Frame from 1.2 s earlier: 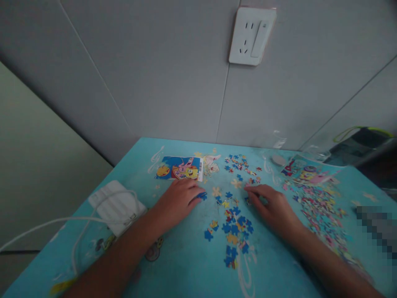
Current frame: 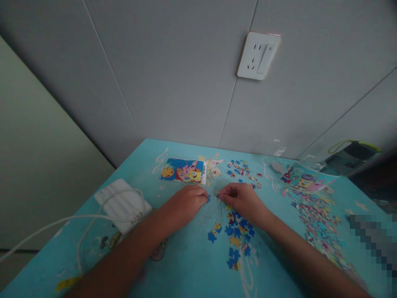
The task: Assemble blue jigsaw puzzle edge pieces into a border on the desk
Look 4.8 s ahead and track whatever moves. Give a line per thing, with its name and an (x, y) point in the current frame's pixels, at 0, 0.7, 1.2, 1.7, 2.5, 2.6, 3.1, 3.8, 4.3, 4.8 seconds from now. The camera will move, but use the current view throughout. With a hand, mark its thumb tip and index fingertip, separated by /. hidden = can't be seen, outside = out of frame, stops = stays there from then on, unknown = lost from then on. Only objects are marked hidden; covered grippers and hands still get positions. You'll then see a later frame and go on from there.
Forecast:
blue jigsaw piece: (218, 196) (215, 198) (223, 189) (226, 193) (232, 198) (234, 200) (241, 205) hidden hidden hidden
blue jigsaw piece: hidden hidden hidden hidden hidden hidden hidden (243, 208) (245, 201) (240, 200)
right hand: (221, 197)/(221, 200) (219, 197)/(219, 200) (226, 189)/(227, 192) (227, 209)/(227, 213) (235, 202)/(234, 199) (237, 203)/(237, 201) (257, 197)/(254, 199) (245, 208)/(242, 206) (244, 201)/(241, 201) (243, 194)/(239, 197)

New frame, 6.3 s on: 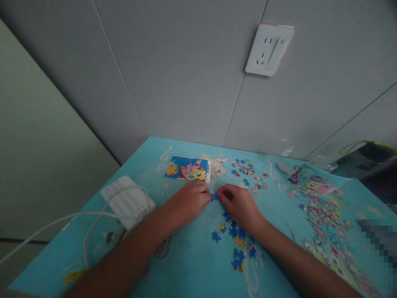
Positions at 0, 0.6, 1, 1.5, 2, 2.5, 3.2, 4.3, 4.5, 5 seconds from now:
blue jigsaw piece: (215, 196) (215, 197) (214, 197) (213, 198) (213, 197) (213, 196) (214, 196) (213, 196) (224, 193) (227, 192)
right hand: (221, 194)/(218, 197) (219, 196)/(217, 198) (219, 196)/(217, 198) (218, 197)/(219, 200) (218, 197)/(219, 199) (219, 195)/(218, 196) (216, 195)/(216, 195) (218, 196)/(218, 196) (225, 193)/(226, 194) (227, 222)/(224, 214)

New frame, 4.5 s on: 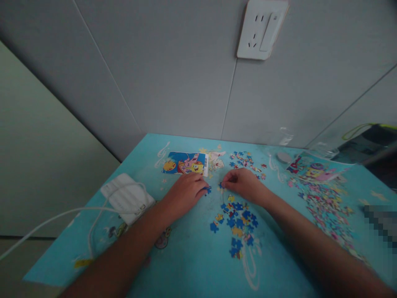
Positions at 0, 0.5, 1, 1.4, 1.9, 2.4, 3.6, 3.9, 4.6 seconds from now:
blue jigsaw piece: hidden (224, 206) (223, 187) (215, 188) (217, 189) (249, 185) (250, 192) stops
right hand: (223, 185)/(224, 186) (225, 213)/(222, 206) (225, 186)/(220, 185) (218, 185)/(214, 186) (223, 188)/(215, 187) (254, 187)/(249, 185) (252, 232)/(246, 232) (244, 247)/(236, 247) (233, 227)/(227, 221)

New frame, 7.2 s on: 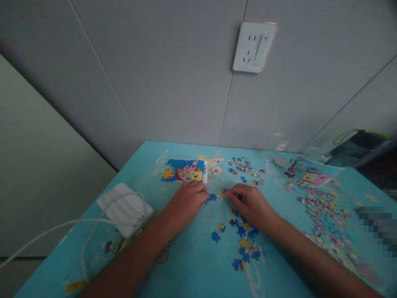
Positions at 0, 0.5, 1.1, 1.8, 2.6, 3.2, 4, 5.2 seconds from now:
blue jigsaw piece: hidden hidden hidden hidden (242, 242) (222, 197) (219, 195) (217, 197)
right hand: (228, 194)/(227, 204) (246, 200)/(240, 202) (227, 196)/(222, 191) (248, 224)/(246, 228) (246, 245)/(244, 245) (224, 194)/(221, 194) (224, 193)/(220, 193) (232, 194)/(226, 188)

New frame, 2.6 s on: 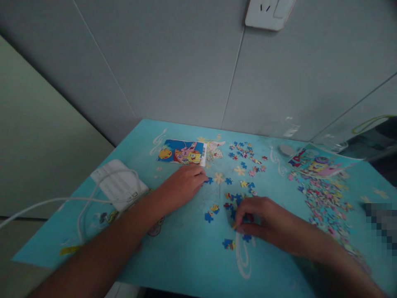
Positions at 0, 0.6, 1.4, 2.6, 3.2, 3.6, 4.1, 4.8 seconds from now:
blue jigsaw piece: (234, 225) (218, 181) (216, 179) (214, 180) (214, 180) (215, 180) (216, 182) (220, 181)
left hand: (205, 182)/(209, 182) (205, 181)/(208, 183) (205, 181)/(208, 183) (209, 184)/(212, 184) (205, 182)/(209, 180) (207, 184)/(210, 182) (209, 185)/(215, 183) (204, 187)/(217, 184)
right hand: (238, 228)/(236, 228) (221, 178)/(218, 178) (222, 177)/(217, 176) (229, 179)/(224, 173) (224, 184)/(221, 182) (223, 184)/(219, 180) (222, 183)/(217, 180) (257, 177)/(251, 175)

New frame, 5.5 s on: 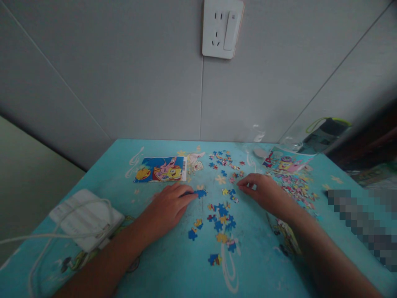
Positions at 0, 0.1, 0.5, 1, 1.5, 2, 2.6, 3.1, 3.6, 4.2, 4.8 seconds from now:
blue jigsaw piece: (232, 192) (232, 192) (233, 192) (222, 194) (210, 193) stops
left hand: (187, 202)/(200, 196) (188, 202)/(200, 196) (188, 202)/(200, 197) (188, 202)/(201, 196) (188, 203)/(200, 197) (189, 202)/(200, 197) (191, 202)/(200, 197) (189, 202)/(200, 197) (188, 203)/(200, 196) (181, 192)/(188, 187) (185, 196)/(191, 192)
right hand: (242, 187)/(237, 188) (239, 189)/(234, 190) (235, 191)/(233, 191) (226, 190)/(222, 193) (216, 189)/(212, 186) (213, 195)/(213, 192) (212, 195)/(207, 192) (235, 183)/(226, 181) (245, 184)/(239, 182) (243, 187)/(237, 186) (236, 194)/(231, 195)

